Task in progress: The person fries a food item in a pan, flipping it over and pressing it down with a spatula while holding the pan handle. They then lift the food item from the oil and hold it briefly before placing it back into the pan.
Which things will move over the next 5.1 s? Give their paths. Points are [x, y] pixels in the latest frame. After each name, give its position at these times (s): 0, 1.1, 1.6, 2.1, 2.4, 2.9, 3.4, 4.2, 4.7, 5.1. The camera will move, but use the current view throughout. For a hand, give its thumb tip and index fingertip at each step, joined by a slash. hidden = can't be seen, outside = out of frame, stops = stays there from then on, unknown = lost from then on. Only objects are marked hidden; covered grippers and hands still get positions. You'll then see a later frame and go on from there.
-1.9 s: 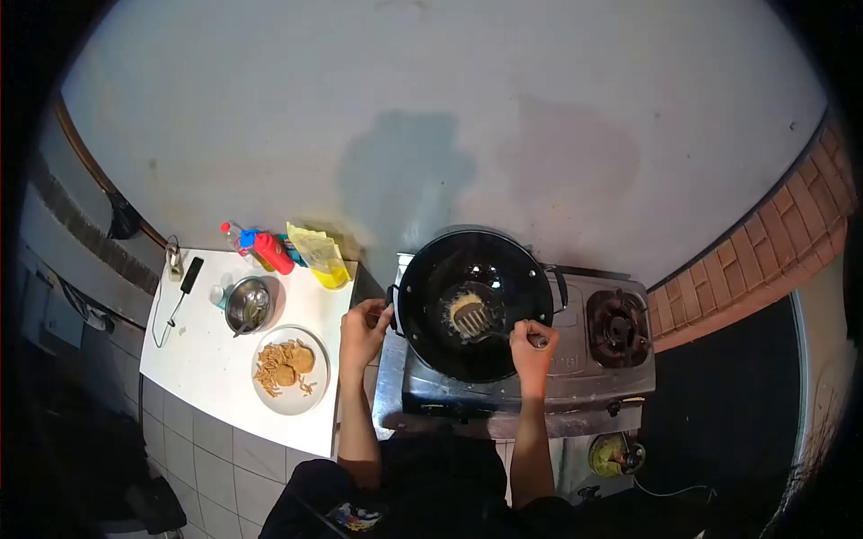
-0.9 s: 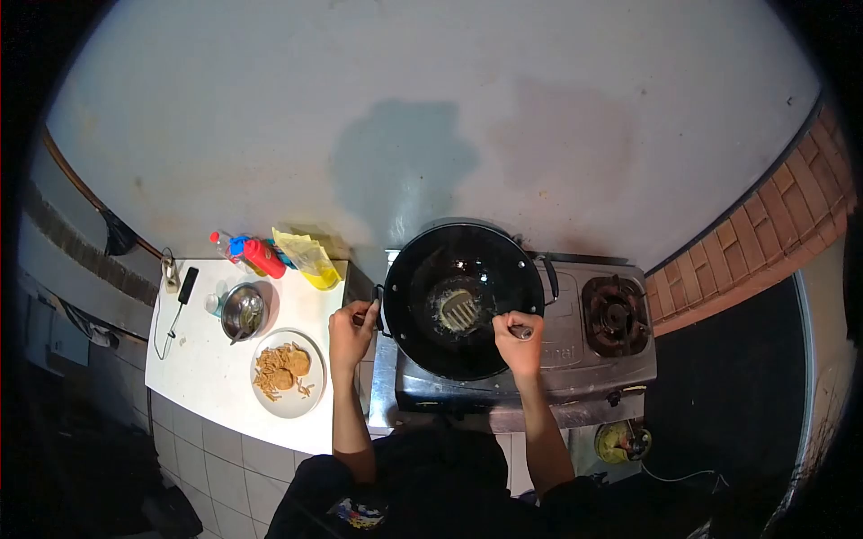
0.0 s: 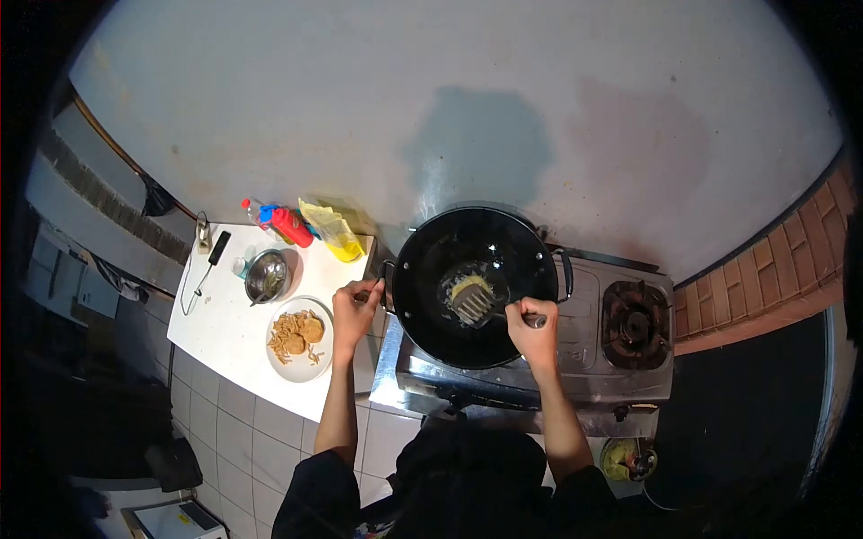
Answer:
black slotted spatula: [492, 311] [518, 278] [499, 296] [501, 292] [490, 288] [483, 292] [494, 304] [490, 303] [499, 293] [494, 307]
round golden patty: [469, 294] [466, 295] [456, 297] [453, 287] [442, 287] [443, 302] [465, 297] stops
right hand: [514, 303]/[522, 322] [525, 273]/[532, 273] [520, 268]/[523, 278] [526, 270]/[528, 276] [519, 263]/[520, 271] [514, 271]/[511, 284] [519, 286]/[517, 300] [507, 288]/[515, 300] [532, 283]/[528, 303] [526, 303]/[519, 323]

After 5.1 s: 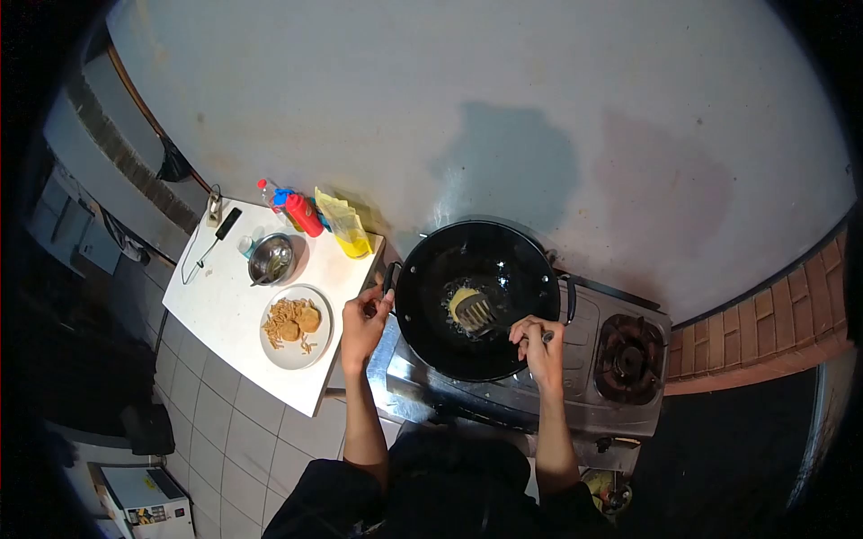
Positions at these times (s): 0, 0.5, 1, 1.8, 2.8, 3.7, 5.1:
right hand: [527, 323]/[517, 342] [524, 323]/[515, 342] [526, 310]/[517, 332] [528, 320]/[521, 335] [523, 300]/[517, 323] [527, 309]/[518, 326] [527, 306]/[520, 327]

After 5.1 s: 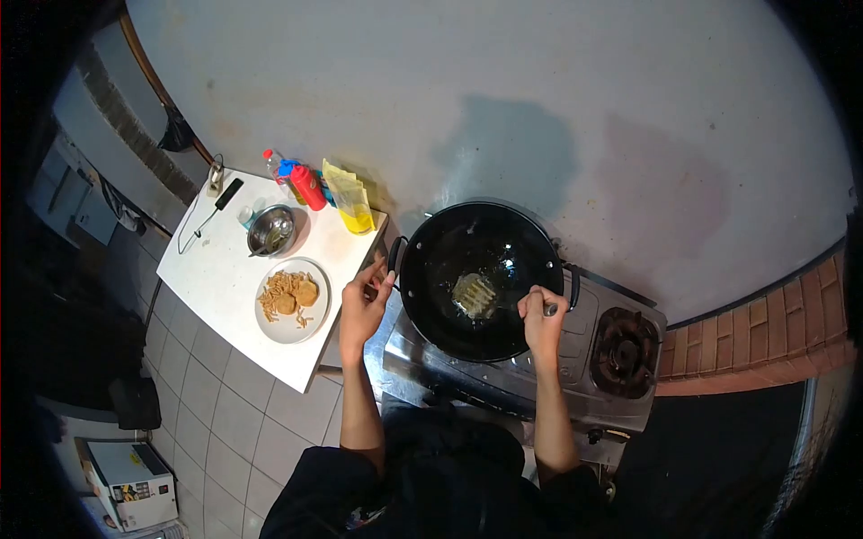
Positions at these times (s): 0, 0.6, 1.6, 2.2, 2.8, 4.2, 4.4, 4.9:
left hand: [395, 278]/[386, 262] [391, 271]/[385, 263] [391, 263]/[382, 258] stops
right hand: [533, 289]/[525, 310] [554, 298]/[539, 315] [539, 282]/[530, 305] [561, 288]/[546, 308] [513, 315]/[518, 318] [523, 298]/[519, 320] stops

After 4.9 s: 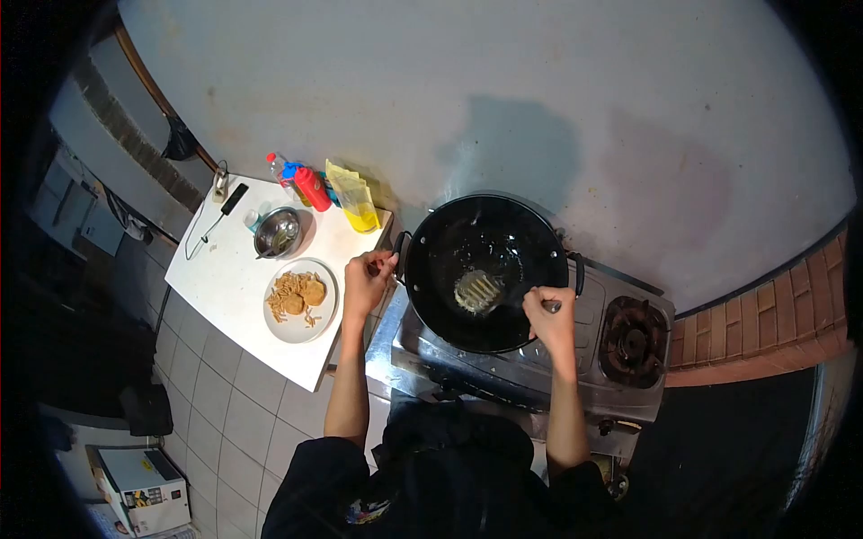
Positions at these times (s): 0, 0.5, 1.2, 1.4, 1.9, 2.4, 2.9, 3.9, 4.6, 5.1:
black slotted spatula: [502, 296] [499, 289] [502, 295] [499, 294] [524, 284] [536, 297] [519, 283] [502, 269] [518, 288] [507, 286]
round golden patty: [476, 288] [475, 281] [478, 287] [476, 284] [474, 287] [474, 287] [470, 281] [453, 263] [472, 280] [468, 279]
right hand: [530, 288]/[530, 313] [522, 291]/[528, 309] [523, 293]/[531, 314] [521, 297]/[525, 316] [541, 289]/[541, 306] [554, 269]/[558, 268] [545, 250]/[547, 251] [541, 239]/[541, 242] [560, 267]/[559, 270] [531, 262]/[538, 271]

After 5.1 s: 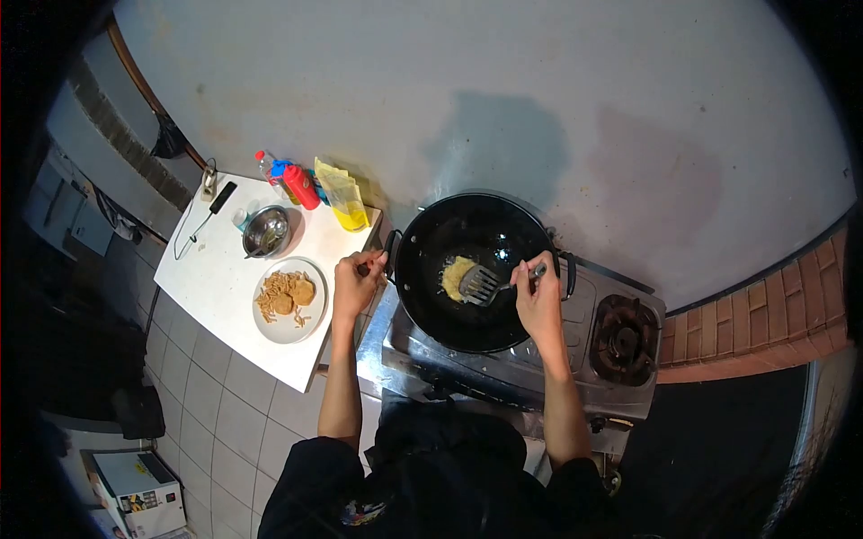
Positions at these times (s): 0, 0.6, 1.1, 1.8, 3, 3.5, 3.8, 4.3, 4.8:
black slotted spatula: [499, 286] [511, 274] [503, 286] [503, 274] [532, 285] [505, 291] [500, 290] [489, 283] [488, 296]
round golden patty: [460, 279] [459, 280] [449, 273] [440, 261] [468, 281] [475, 283] [475, 281] [459, 279] [458, 277]
right hand: [523, 262]/[530, 271] [531, 255]/[538, 261] [527, 258]/[532, 266] [545, 244]/[544, 254] [571, 263]/[572, 271] [543, 274]/[545, 281] [530, 268]/[535, 276] [525, 258]/[532, 268] [534, 295]/[529, 306]

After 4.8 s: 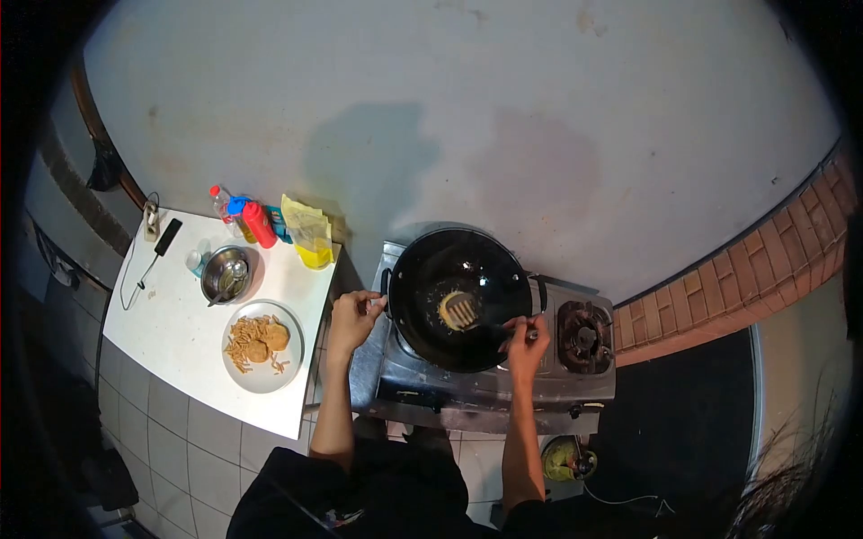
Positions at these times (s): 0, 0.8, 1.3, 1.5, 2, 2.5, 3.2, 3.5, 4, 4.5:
black slotted spatula: [483, 322] [478, 324] [489, 316] [509, 317] [482, 320] [474, 324] [475, 322] [486, 320] [510, 311] [492, 316]
right hand: [523, 316]/[520, 325] [504, 327]/[507, 342] [517, 312]/[511, 324] [523, 308]/[524, 321] [522, 308]/[509, 322] [500, 322]/[498, 334] [497, 320]/[499, 334] [520, 310]/[514, 324] [520, 299]/[525, 314] [523, 293]/[512, 310]

